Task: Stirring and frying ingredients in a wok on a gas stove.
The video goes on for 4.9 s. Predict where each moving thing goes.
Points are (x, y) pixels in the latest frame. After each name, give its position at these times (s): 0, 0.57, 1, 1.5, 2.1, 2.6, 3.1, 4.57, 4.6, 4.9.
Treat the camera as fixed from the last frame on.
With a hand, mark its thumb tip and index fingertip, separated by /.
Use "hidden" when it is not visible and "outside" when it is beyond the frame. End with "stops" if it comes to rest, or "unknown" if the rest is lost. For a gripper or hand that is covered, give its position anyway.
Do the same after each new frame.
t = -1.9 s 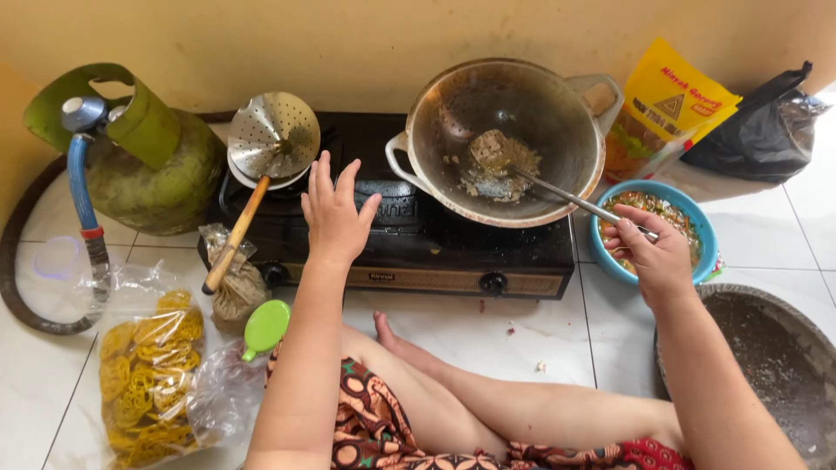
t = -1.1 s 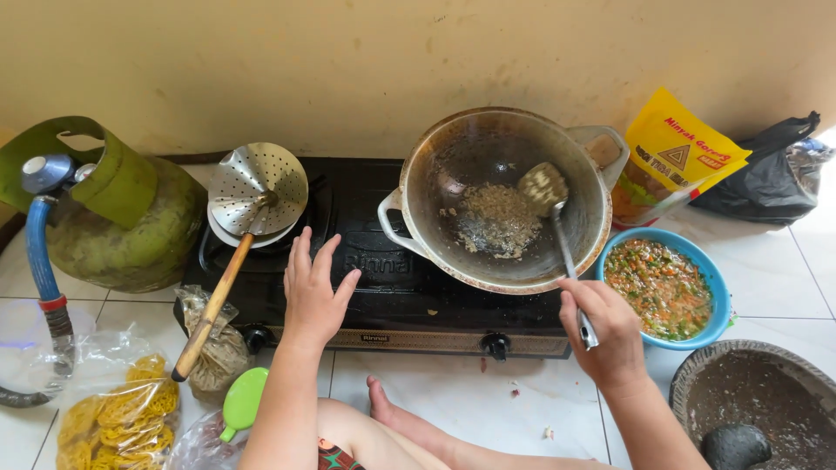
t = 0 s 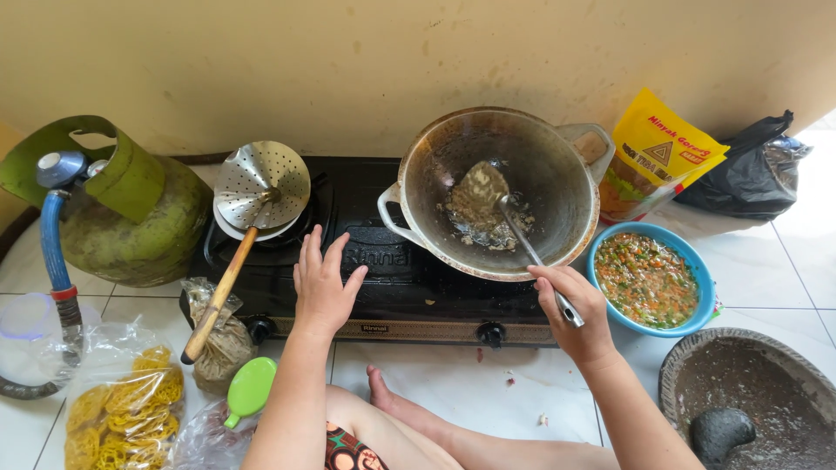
metal spatula: (516, 230) (547, 222) (545, 227) (540, 232) (509, 247) (520, 240) (533, 240) (510, 242) (510, 241) (519, 238)
right hand: (539, 279)/(526, 270) (556, 269)/(547, 262) (559, 274)/(548, 269) (550, 275)/(538, 269) (520, 290)/(511, 284) (527, 285)/(518, 280) (535, 279)/(528, 274) (525, 285)/(516, 279) (525, 284)/(516, 279) (534, 283)/(523, 278)

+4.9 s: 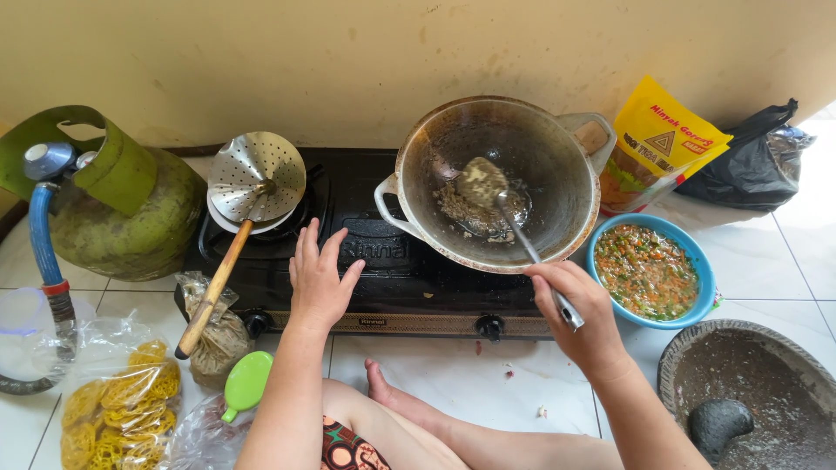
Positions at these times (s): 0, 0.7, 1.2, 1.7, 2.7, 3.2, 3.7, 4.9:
metal spatula: (517, 231) (533, 233) (536, 241) (544, 239) (512, 234) (530, 239) (526, 255) (506, 271)
left hand: (360, 262)/(344, 232) (362, 263)/(345, 234) (371, 274)/(367, 264) (400, 284)/(388, 265) (390, 283)/(376, 262) stops
right hand: (533, 277)/(521, 272) (535, 275)/(527, 271) (557, 269)/(546, 267) (574, 268)/(559, 267) (541, 272)/(528, 269) (547, 284)/(535, 278) (547, 296)/(533, 293) (536, 326)/(524, 318)

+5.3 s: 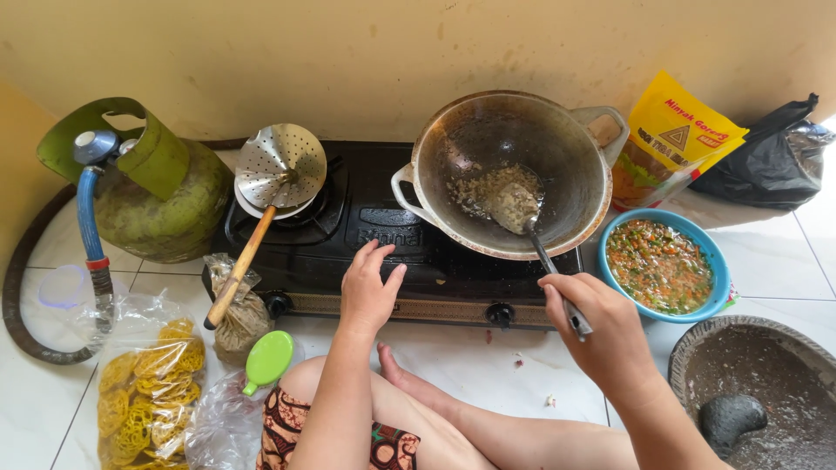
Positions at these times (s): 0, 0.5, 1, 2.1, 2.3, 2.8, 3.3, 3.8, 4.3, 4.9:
metal spatula: (541, 252) (540, 251) (494, 244) (524, 243) (564, 213) (566, 207) (574, 212) (524, 228) (553, 236) (546, 231)
right hand: (549, 292)/(542, 284) (555, 299)/(544, 291) (498, 293)/(491, 290) (524, 283)/(518, 278) (564, 259)/(557, 253) (561, 253)/(554, 245) (577, 251)/(566, 245) (548, 267)/(537, 266) (578, 262)/(567, 258) (564, 259)/(554, 254)

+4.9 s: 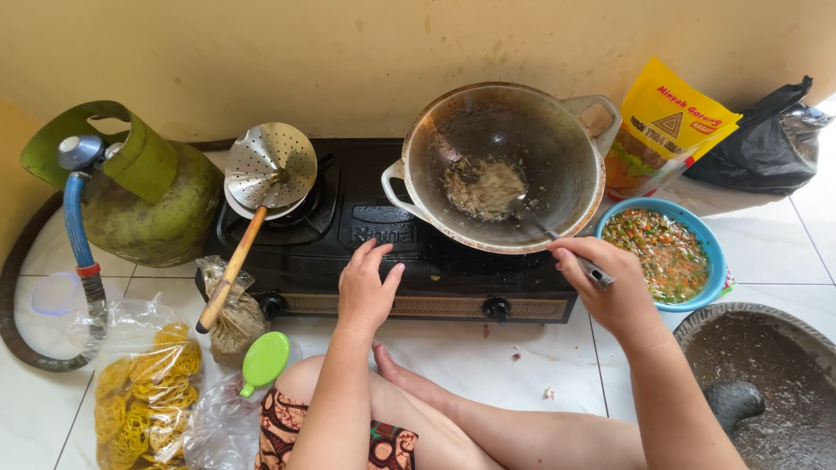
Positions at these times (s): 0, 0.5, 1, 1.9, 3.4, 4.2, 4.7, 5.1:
metal spatula: (539, 223) (536, 225) (538, 223) (551, 229) (539, 216) (569, 197) (566, 194) (521, 207)
right hand: (558, 251)/(548, 247) (561, 255)/(550, 253) (552, 249)/(542, 247) (570, 248)/(562, 248) (560, 246)/(551, 244) (567, 241)/(561, 236) (570, 237)/(561, 230) (543, 248)/(533, 244)

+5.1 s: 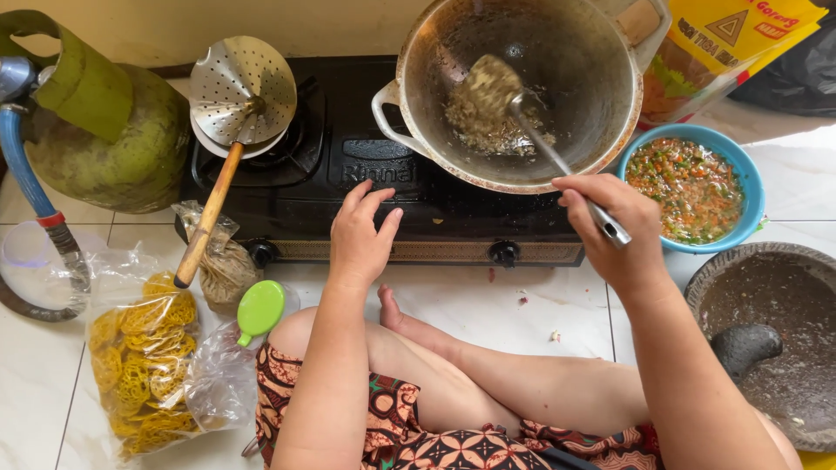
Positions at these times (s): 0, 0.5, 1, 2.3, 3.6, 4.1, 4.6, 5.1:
metal spatula: (538, 140) (543, 155) (551, 168) (541, 154) (583, 160) (583, 160) (583, 160) (585, 120)
right hand: (563, 190)/(552, 185) (567, 201)/(554, 199) (577, 202)/(565, 200) (566, 217)/(552, 207) (602, 239)/(659, 209) (596, 240)/(657, 208) (615, 218)/(646, 154) (601, 188)/(593, 174)

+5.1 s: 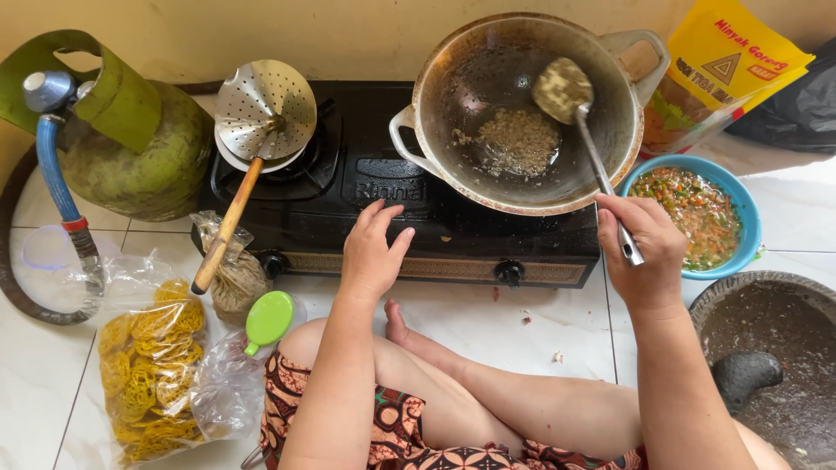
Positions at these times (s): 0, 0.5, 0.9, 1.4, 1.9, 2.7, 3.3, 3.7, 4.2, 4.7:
metal spatula: (589, 146) (591, 154) (548, 159) (548, 166) (544, 178) (522, 176) (544, 175) (504, 200) (525, 209) (537, 209)
right hand: (606, 210)/(598, 197) (596, 214)/(589, 199) (584, 218)/(573, 207) (577, 221)/(566, 211) (572, 226)/(558, 219) (553, 228)/(542, 219) (560, 223)/(549, 216) (534, 250)/(521, 248) (561, 256)/(545, 253) (577, 266)/(565, 255)

